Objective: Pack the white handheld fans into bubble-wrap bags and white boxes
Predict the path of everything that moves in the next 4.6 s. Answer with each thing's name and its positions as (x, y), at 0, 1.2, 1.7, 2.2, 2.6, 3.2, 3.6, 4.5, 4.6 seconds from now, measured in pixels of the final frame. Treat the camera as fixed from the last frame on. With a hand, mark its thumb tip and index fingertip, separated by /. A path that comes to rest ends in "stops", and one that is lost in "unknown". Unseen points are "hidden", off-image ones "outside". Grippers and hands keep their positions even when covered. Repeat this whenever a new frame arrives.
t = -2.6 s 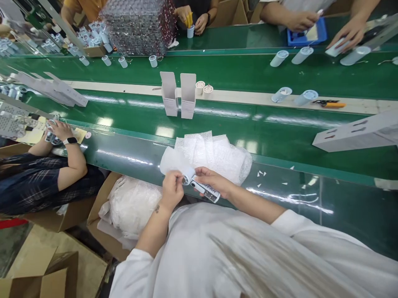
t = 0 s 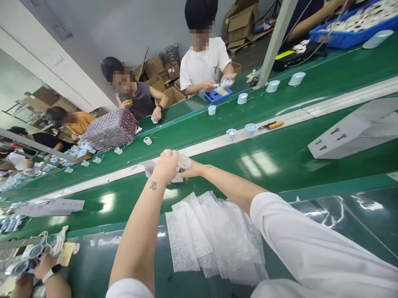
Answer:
bubble-wrap bag: (182, 162) (283, 143) (283, 156) hidden hidden hidden hidden hidden hidden
white product box: hidden (269, 153) (338, 128) stops
bubble-wrap bag: (180, 240) (180, 240) (177, 246) (173, 254) (195, 247) outside outside (175, 284) hidden
left hand: (171, 165)/(175, 159) (156, 240)/(151, 242) (175, 253)/(175, 265) outside outside outside outside outside outside

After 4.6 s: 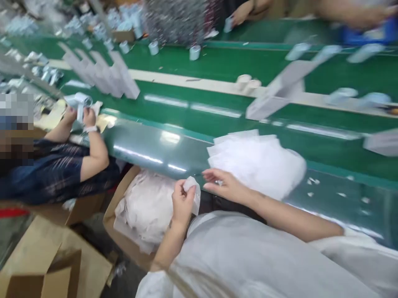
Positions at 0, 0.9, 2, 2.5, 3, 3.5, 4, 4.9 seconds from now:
bubble-wrap bag: (193, 194) (265, 164) (223, 167) hidden hidden hidden hidden hidden
bubble-wrap bag: hidden hidden hidden hidden hidden outside (372, 170) (214, 165)
right hand: (206, 184)/(202, 177) (281, 172)/(282, 171) (237, 133)/(234, 128) (271, 137)/(265, 132) (318, 153)/(315, 153) outside outside/(378, 167) (279, 135)/(282, 132)

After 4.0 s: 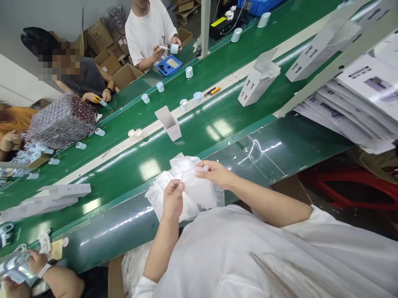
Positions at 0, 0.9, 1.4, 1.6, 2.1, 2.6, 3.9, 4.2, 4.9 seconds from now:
bubble-wrap bag: (190, 182) (156, 214) hidden hidden hidden hidden hidden hidden hidden
bubble-wrap bag: hidden (180, 164) (178, 151) (176, 173) (171, 205) (168, 212) hidden hidden hidden
bubble-wrap bag: hidden hidden hidden hidden (203, 187) (203, 187) (218, 172) (163, 204) (169, 199)
left hand: (183, 183)/(181, 183) (139, 200)/(143, 202) (159, 204)/(153, 199) (157, 194)/(151, 190) (163, 195)/(160, 190) (157, 205)/(157, 199) (164, 195)/(163, 188) (149, 196)/(150, 191) (171, 199)/(165, 191)
right hand: (194, 176)/(196, 173) (175, 159)/(178, 154) (172, 142)/(176, 142) (171, 164)/(170, 163) (158, 187)/(164, 190) (153, 192)/(162, 195) (214, 170)/(223, 157) (156, 199)/(154, 186) (199, 158)/(201, 158)

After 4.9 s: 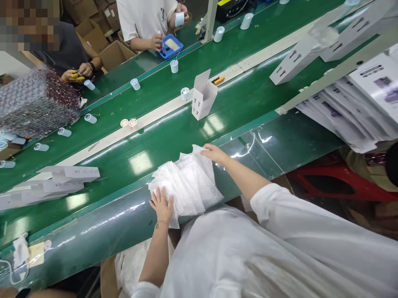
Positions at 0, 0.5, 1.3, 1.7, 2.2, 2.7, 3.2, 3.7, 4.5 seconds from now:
white handheld fan: hidden hidden (108, 225) (108, 225) (108, 225) (114, 215) (168, 242) (190, 224) (206, 239)
bubble-wrap bag: (204, 161) (230, 163) (178, 200) (144, 222) (120, 263) (118, 261) (148, 213) (150, 216) (154, 260)
left hand: (169, 197)/(162, 189) (164, 198)/(156, 188) (170, 209)/(169, 206) (138, 251)/(128, 239) (125, 278)/(126, 296) (120, 270)/(125, 265) (148, 233)/(151, 227) (164, 227)/(168, 217) (189, 245)/(193, 238)
right hand: (200, 154)/(202, 154) (228, 152)/(224, 153) (174, 184)/(183, 180) (135, 205)/(145, 194) (112, 214)/(120, 210) (116, 217)/(116, 211) (168, 246)/(157, 220) (186, 220)/(179, 212) (192, 230)/(191, 221)

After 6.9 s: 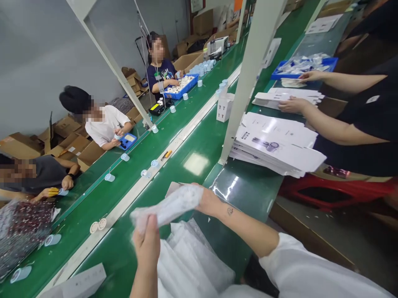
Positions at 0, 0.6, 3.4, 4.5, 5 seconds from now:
white product box: (176, 190) (200, 201) (184, 160) stops
white handheld fan: outside outside outside (174, 289) outside
bubble-wrap bag: (167, 209) (206, 197) hidden hidden hidden
left hand: (154, 221)/(155, 215) (195, 199)/(199, 194) outside outside outside
right hand: (191, 205)/(185, 186) (198, 211)/(195, 191) outside outside outside

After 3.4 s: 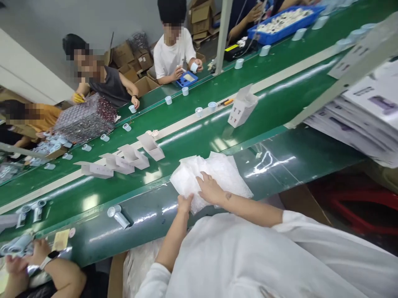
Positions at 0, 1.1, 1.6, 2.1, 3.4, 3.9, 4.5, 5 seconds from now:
white product box: (151, 147) (151, 147) (151, 147) (151, 147) (151, 147) (173, 141) (176, 142) (212, 114)
white handheld fan: (118, 216) (207, 176) (210, 210) (215, 208) (162, 160) (167, 137) hidden hidden
bubble-wrap bag: (188, 184) (191, 193) (188, 188) (190, 191) (159, 157) (167, 131) (171, 131) (210, 105)
left hand: (193, 192)/(187, 192) (200, 218)/(195, 213) (188, 204)/(190, 204) (189, 205)/(192, 205) (154, 155)/(151, 156) (161, 136)/(163, 132) (176, 134)/(169, 130) (167, 174)/(163, 174)
right hand: (195, 190)/(190, 179) (203, 179)/(203, 175) (212, 211)/(196, 199) (214, 207)/(202, 198) (177, 142)/(171, 135) (176, 142)/(171, 135) (177, 142)/(171, 132) (219, 119)/(216, 107)

